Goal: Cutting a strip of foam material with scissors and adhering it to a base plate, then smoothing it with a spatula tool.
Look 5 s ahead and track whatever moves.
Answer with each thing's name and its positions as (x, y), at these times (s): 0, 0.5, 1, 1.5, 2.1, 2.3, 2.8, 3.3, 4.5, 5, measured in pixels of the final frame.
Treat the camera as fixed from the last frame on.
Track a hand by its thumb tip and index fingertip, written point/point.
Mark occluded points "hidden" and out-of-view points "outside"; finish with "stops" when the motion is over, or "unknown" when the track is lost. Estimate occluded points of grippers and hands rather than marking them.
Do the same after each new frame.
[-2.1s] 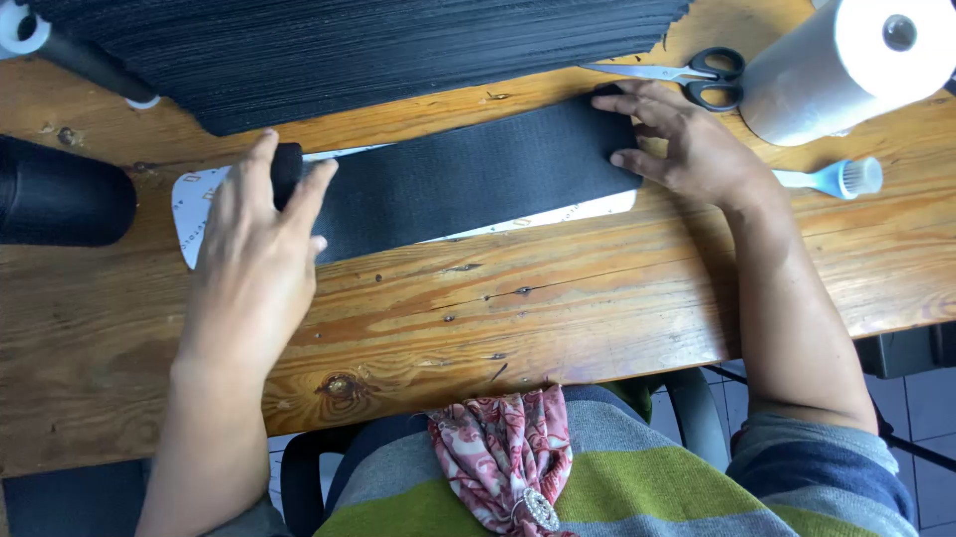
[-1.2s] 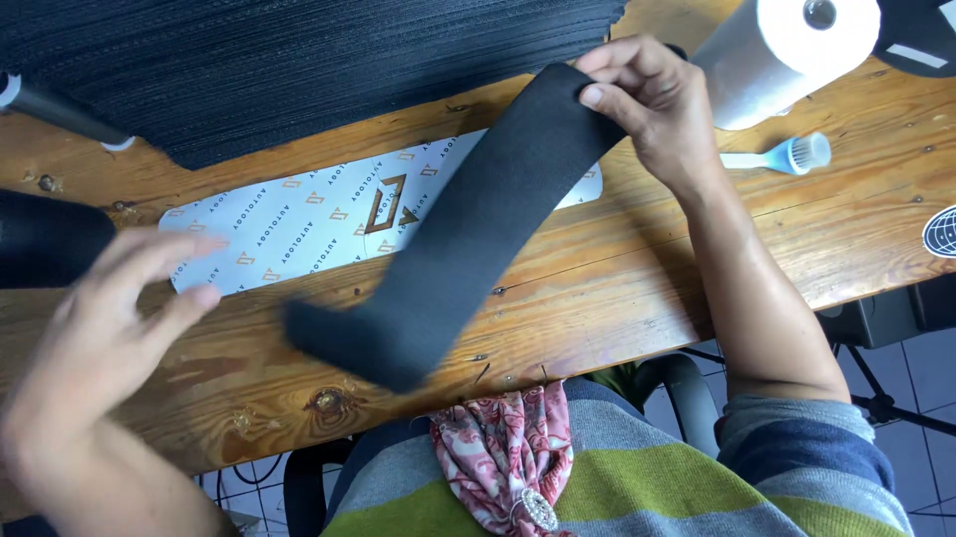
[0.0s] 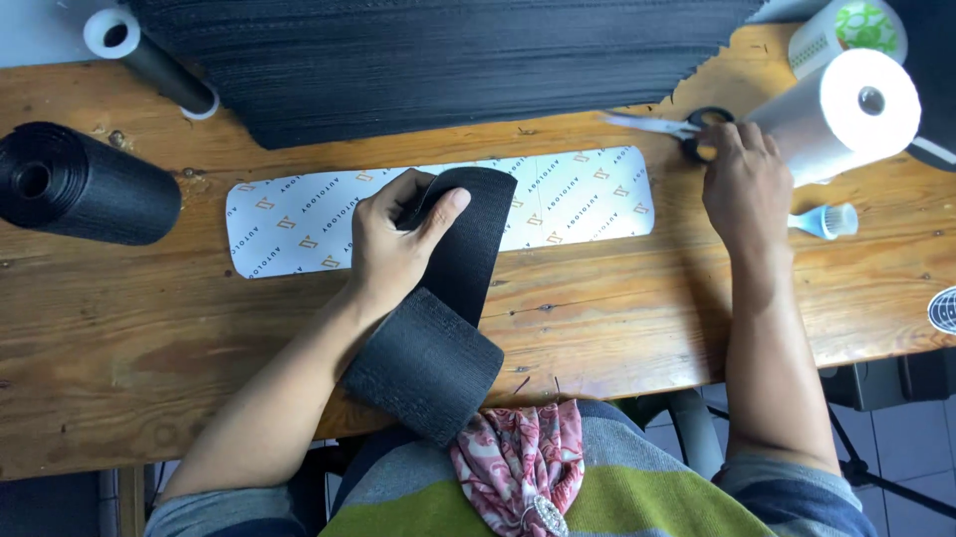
black-handled scissors: (680, 130) (650, 148) (679, 167) (571, 190) (524, 201) stops
left hand: (460, 195)/(444, 210) (452, 190)/(423, 227) (444, 183)/(427, 217) (448, 186)/(441, 209) (443, 190)/(441, 196) (444, 190)/(442, 191) (448, 191)/(443, 187) (448, 193)/(445, 189) stops
right hand: (715, 164)/(707, 139) (703, 181)/(690, 126) (733, 198)/(714, 162) (557, 250)/(568, 192) (532, 261)/(559, 224) (532, 261)/(558, 225) (532, 259)/(558, 223) stops

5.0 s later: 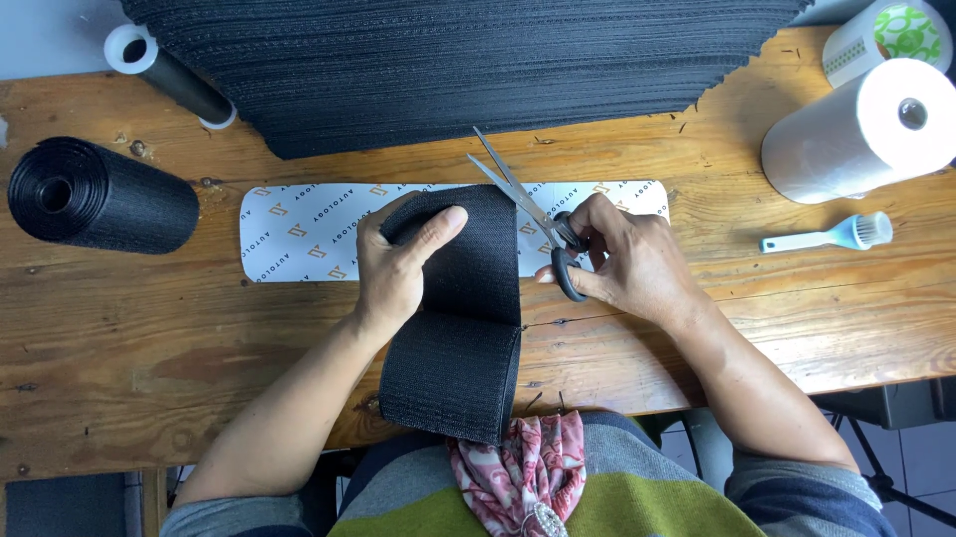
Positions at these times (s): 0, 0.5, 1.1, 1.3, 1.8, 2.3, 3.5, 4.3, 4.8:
black-handled scissors: (542, 221) (582, 188) (547, 208) (543, 212) (542, 215) (541, 213) (541, 215) (541, 214) (598, 179)
right hand: (544, 273)/(580, 237) (568, 243)/(593, 222) (549, 262)/(580, 223) (551, 262)/(579, 228) (548, 266)/(579, 230) (547, 264)/(580, 228) (546, 268)/(580, 229) (546, 267)/(581, 231) (566, 237)/(583, 209)

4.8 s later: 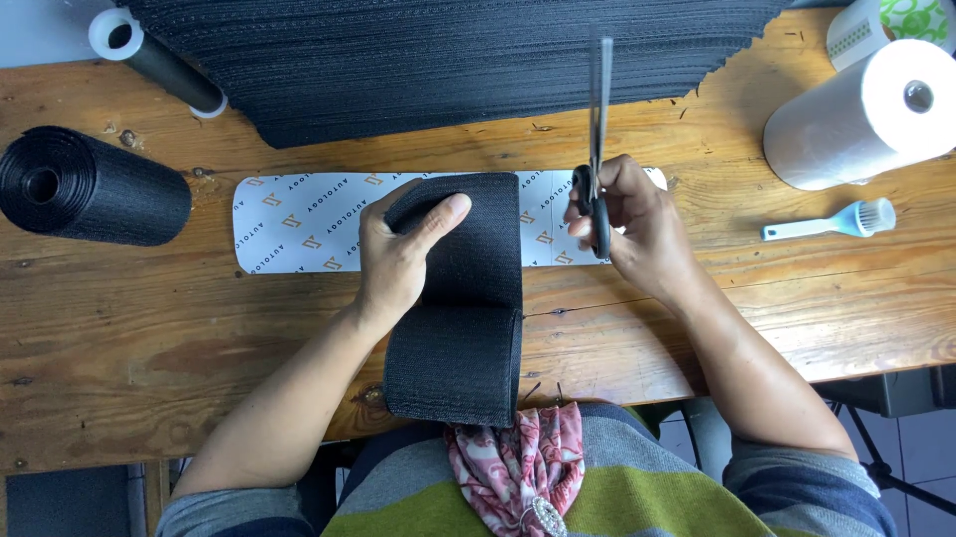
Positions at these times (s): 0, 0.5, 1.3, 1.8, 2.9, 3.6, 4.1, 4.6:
black foam strip: (466, 301) (494, 313) (509, 325) (501, 307) (491, 291) stops
black-handled scissors: (596, 167) (591, 165) (593, 173) (539, 217) (520, 221) stops
left hand: (465, 195)/(466, 205) (477, 217)/(494, 205) (492, 253)/(473, 212) (489, 231)/(474, 213) (457, 203)/(454, 178) (462, 211)/(459, 186) stops
right hand: (564, 227)/(581, 198) (551, 196)/(582, 163) (539, 236)/(552, 193) (520, 245)/(545, 204) (520, 271)/(545, 231) (524, 268)/(551, 234) (528, 267)/(558, 233) (531, 273)/(563, 240)

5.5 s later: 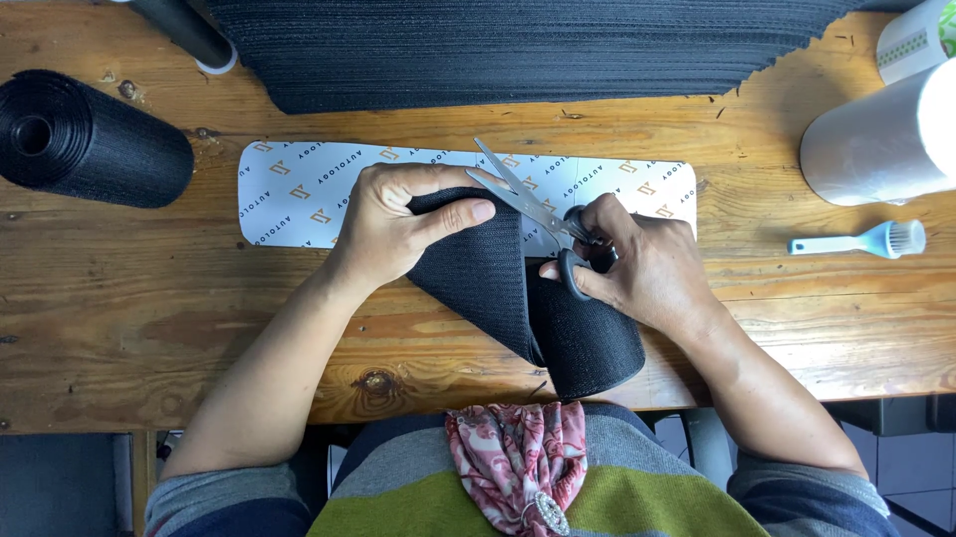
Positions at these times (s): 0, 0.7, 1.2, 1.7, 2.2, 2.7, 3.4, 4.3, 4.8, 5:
black foam strip: (517, 295) (518, 296) (519, 303) (542, 340) (563, 336) (528, 348) (498, 317) (452, 279) (469, 279) (471, 279)
black-handled scissors: (550, 222) (557, 222) (580, 193) (616, 176) (714, 143) (607, 173) (585, 204) (535, 217) stops
left hand: (499, 206)/(500, 183) (496, 204)/(497, 180) (500, 205)/(498, 173) (389, 181)/(425, 219) (532, 293)/(542, 232) (533, 339)/(543, 311) (530, 228)/(512, 198) (475, 172)/(442, 156) (492, 185)/(450, 174) (497, 186)/(457, 177)
right hand: (549, 268)/(589, 235) (556, 258)/(590, 239) (554, 251)/(576, 224) (589, 232)/(591, 204) (687, 183)/(634, 172) (563, 234)/(573, 200) (546, 230)/(585, 196) (536, 265)/(567, 232) stops

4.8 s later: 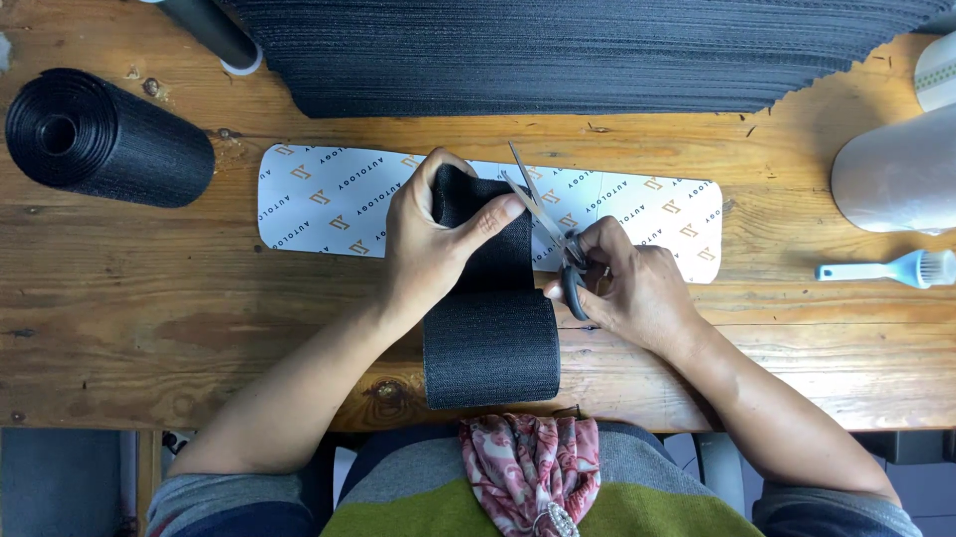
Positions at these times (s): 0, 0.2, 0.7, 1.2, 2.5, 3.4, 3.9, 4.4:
black foam strip: (490, 298) (492, 299) (492, 303) (491, 305) (489, 311) (515, 327) (511, 325) (502, 317)
black-handled scissors: (556, 237) (554, 235) (554, 233) (556, 235) (557, 231) (641, 198) (647, 198) (593, 229)
left hand: (519, 205)/(474, 190) (524, 205)/(481, 194) (522, 207)/(483, 188) (525, 209)/(488, 192) (523, 204)/(489, 195) (536, 218)/(526, 193) (521, 206)/(508, 190) (498, 195)/(499, 185)
right hand: (553, 285)/(587, 254) (550, 285)/(585, 252) (559, 276)/(592, 247) (560, 274)/(595, 246) (562, 275)/(596, 247) (579, 239)/(611, 205) (585, 249)/(604, 216) (573, 282)/(602, 246)

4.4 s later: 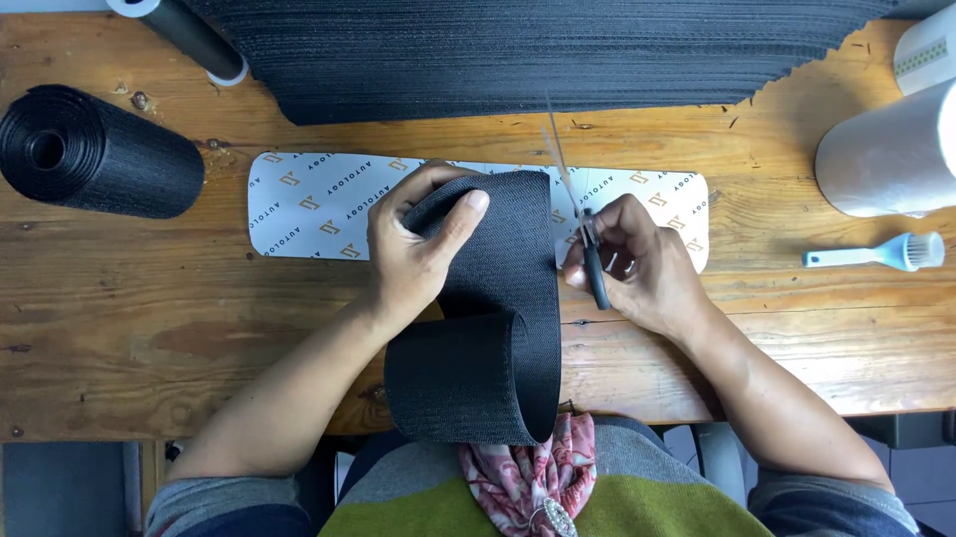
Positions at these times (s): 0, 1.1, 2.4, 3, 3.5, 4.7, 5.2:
black foam strip: (490, 313) (485, 315) (487, 320) (506, 311) (508, 340) (493, 345) (467, 322)
black-handled scissors: (580, 224) (562, 225) (591, 212) (638, 192) (667, 203) (683, 203) (613, 209)
left hand: (481, 193)/(482, 184) (476, 195)/(473, 200) (480, 194)/(476, 204) (512, 209)/(507, 216) (523, 225)/(518, 236) (521, 228)/(516, 237) (467, 179)/(461, 191)
right hand: (561, 277)/(589, 241) (559, 283)/(598, 248) (560, 265)/(586, 249) (577, 228)/(612, 190) (578, 231)/(605, 205) (591, 236)/(634, 200) (575, 259)/(594, 217)

